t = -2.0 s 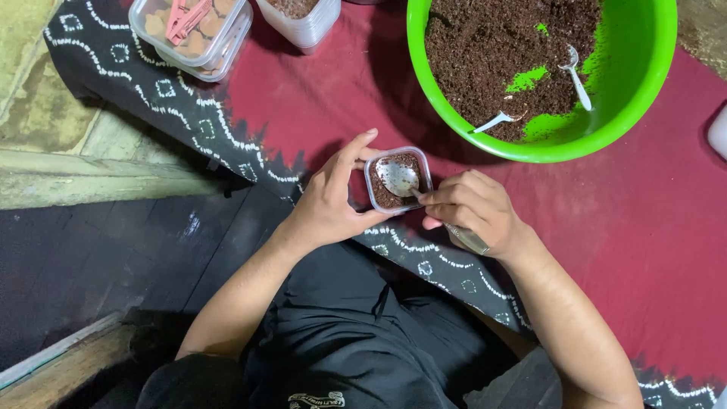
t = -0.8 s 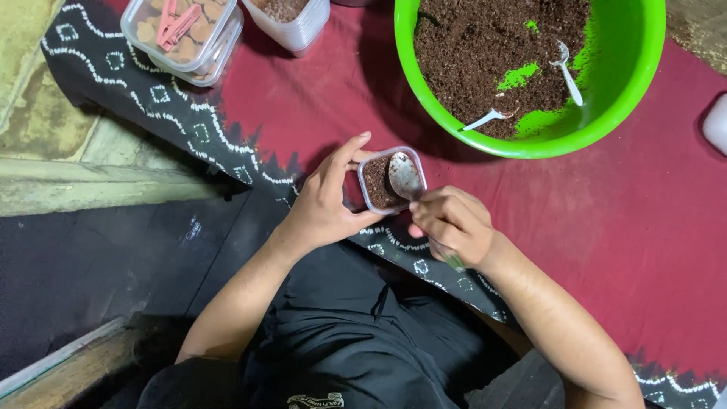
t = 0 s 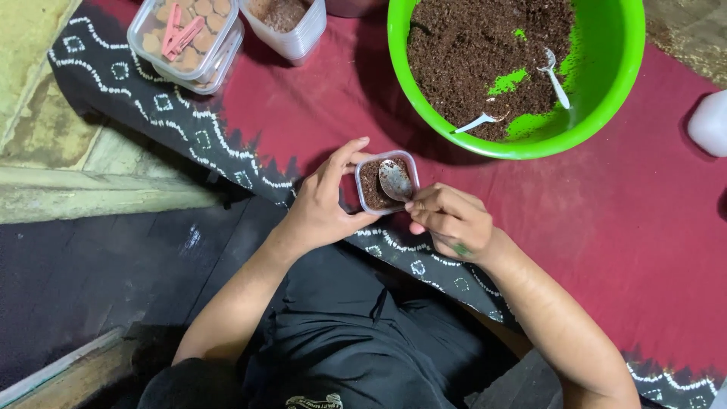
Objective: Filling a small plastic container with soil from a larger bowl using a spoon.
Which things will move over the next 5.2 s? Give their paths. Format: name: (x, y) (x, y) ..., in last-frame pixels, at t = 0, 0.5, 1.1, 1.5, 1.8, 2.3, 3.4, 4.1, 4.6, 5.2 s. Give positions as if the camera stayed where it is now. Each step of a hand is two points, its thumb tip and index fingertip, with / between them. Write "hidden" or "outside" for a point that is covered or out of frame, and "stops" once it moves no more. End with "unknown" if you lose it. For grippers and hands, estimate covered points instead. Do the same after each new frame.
metal spoon: (418, 208) (416, 207) (422, 203) (417, 201) (415, 201) (422, 194) (435, 185) (429, 190) (427, 186) (431, 181)
left hand: (384, 210)/(366, 139) (380, 210)/(363, 138) (384, 210)/(363, 137) (384, 211)/(362, 140) (385, 210)/(362, 138) (390, 211)/(365, 136) (385, 210)/(360, 132) (400, 208)/(372, 131) (396, 209)/(370, 131) (387, 212)/(372, 137)
right hand: (413, 220)/(412, 218) (410, 216)/(410, 212) (425, 208)/(423, 204) (421, 203)/(418, 206) (418, 200)/(417, 207) (427, 191)/(423, 201) (437, 180)/(430, 191) (429, 183)/(425, 195) (429, 181)/(427, 191) (434, 174)/(430, 185)

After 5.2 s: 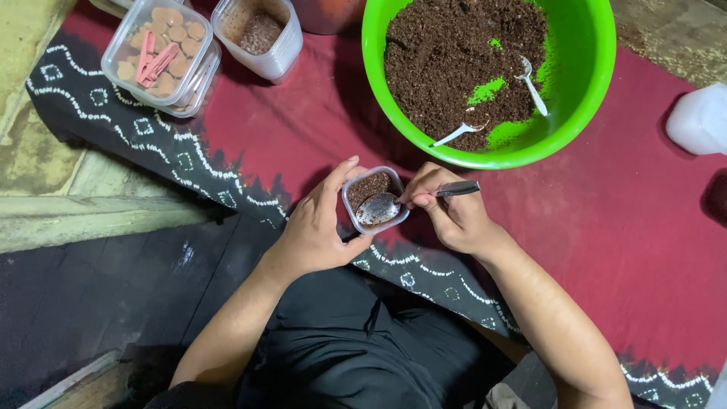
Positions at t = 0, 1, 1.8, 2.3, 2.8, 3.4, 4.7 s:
small clear square plastic container of soil: (375, 200) (376, 199) (381, 198) (382, 198) (382, 195) (381, 196) (379, 184)
metal spoon: (413, 199) (426, 204) (495, 117) (497, 114) (509, 107) (514, 101) (541, 103)
left hand: (374, 231)/(353, 159) (377, 230)/(355, 155) (380, 226)/(356, 160) (379, 225)/(355, 161) (378, 229)/(354, 161) (377, 231)/(352, 162) (377, 222)/(342, 144)
right hand: (416, 192)/(413, 203) (427, 201)/(420, 208) (501, 126)/(485, 106) (508, 120)/(493, 91) (526, 103)/(513, 84) (527, 106)/(515, 87) (574, 96)/(554, 89)

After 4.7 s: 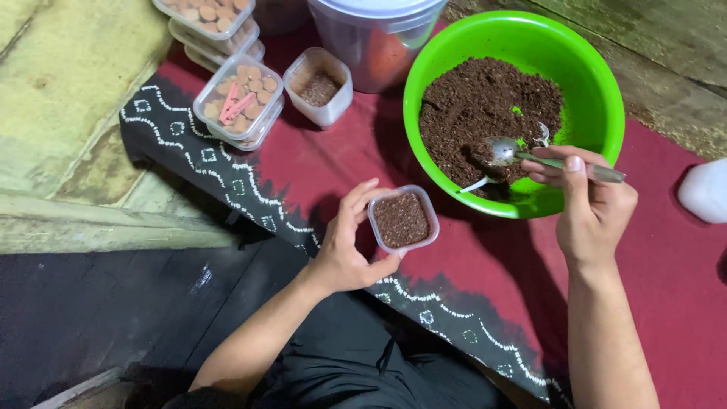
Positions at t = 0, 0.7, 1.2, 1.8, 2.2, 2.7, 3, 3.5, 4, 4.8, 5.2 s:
small clear square plastic container of soil: (403, 219) (410, 194) (422, 203) (426, 209) (425, 212) (426, 215) (417, 212) (393, 213) stops
metal spoon: (545, 162) (548, 167) (574, 177) (489, 236) (481, 241) (491, 235) (496, 241) (423, 247) (417, 246) (416, 251) (417, 239)
left hand: (398, 253)/(375, 182) (408, 233)/(382, 167) (418, 242)/(394, 175) (414, 246)/(395, 180) (409, 251)/(395, 183) (408, 253)/(396, 184) (407, 250)/(388, 184) (395, 243)/(374, 193) stops
right hand: (573, 158)/(556, 151) (570, 164)/(558, 154) (606, 177)/(592, 164) (499, 246)/(493, 238) (492, 259)/(487, 252) (508, 243)/(500, 238) (519, 252)/(510, 235) (421, 268)/(423, 254) (407, 269)/(413, 256) (423, 272)/(417, 258) (413, 257)/(415, 250)

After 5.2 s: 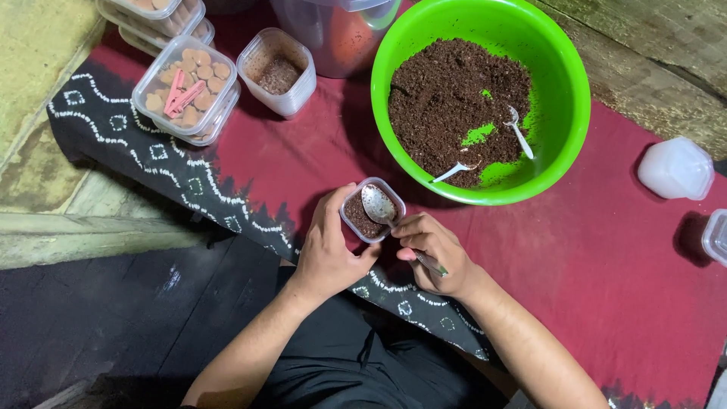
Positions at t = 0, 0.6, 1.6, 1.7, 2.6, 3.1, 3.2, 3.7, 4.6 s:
left hand: (375, 241)/(354, 186) (378, 243)/(348, 181) (375, 235)/(342, 180) (372, 236)/(342, 178) (382, 242)/(349, 184) (383, 241)/(351, 188) (381, 240)/(352, 188) (386, 242)/(346, 186) (396, 242)/(354, 186)
right hand: (398, 251)/(400, 244) (419, 238)/(416, 239) (404, 236)/(403, 240) (406, 234)/(405, 240) (415, 232)/(414, 242) (420, 232)/(417, 240) (414, 235)/(413, 243) (421, 234)/(418, 240) (423, 224)/(419, 234)

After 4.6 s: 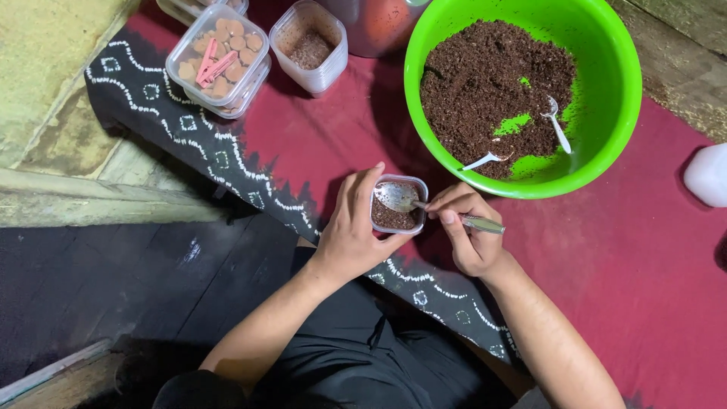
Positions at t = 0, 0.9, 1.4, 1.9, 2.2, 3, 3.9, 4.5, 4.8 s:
metal spoon: (435, 211) (444, 219) (432, 219) (434, 226) (445, 224) (427, 242) (429, 240) (429, 239) (422, 247)
left hand: (418, 227)/(380, 165) (397, 242)/(380, 168) (395, 239)/(382, 172) (389, 246)/(385, 174) (391, 245)/(384, 170) (399, 244)/(382, 171) stops
right hand: (449, 211)/(443, 220) (456, 218)/(451, 229) (440, 217)/(439, 227) (441, 222)/(441, 236) (454, 225)/(451, 232) (417, 259)/(423, 249) (418, 255)/(421, 245) (416, 256)/(420, 246) (413, 266)/(415, 255)

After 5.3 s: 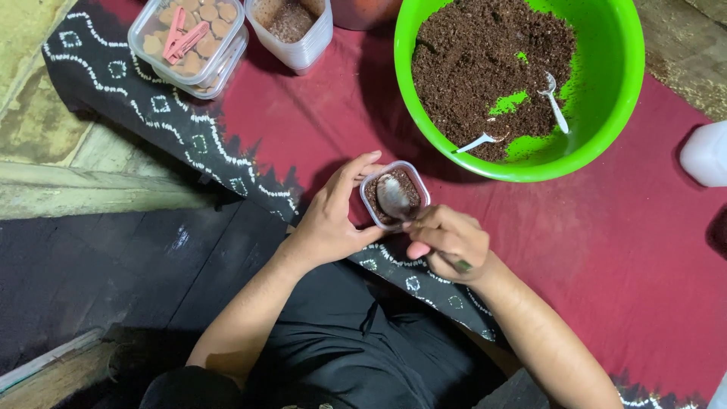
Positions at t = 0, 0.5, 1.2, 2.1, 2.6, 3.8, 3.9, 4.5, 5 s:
metal spoon: (419, 227) (424, 225) (435, 220) (425, 217) (431, 209) (429, 220) stops
left hand: (388, 225)/(375, 154) (389, 227)/(374, 153) (389, 230)/(375, 153) (392, 218)/(378, 153) (406, 222)/(375, 146) (384, 228)/(378, 156) (386, 227)/(380, 154) (389, 222)/(377, 153) (382, 225)/(376, 156)
right hand: (415, 251)/(414, 239) (415, 244)/(416, 233) (444, 236)/(436, 221) (433, 229)/(424, 223) (439, 221)/(430, 214) (434, 239)/(429, 227) (428, 230)/(423, 220) (430, 232)/(423, 227) (435, 233)/(427, 225)

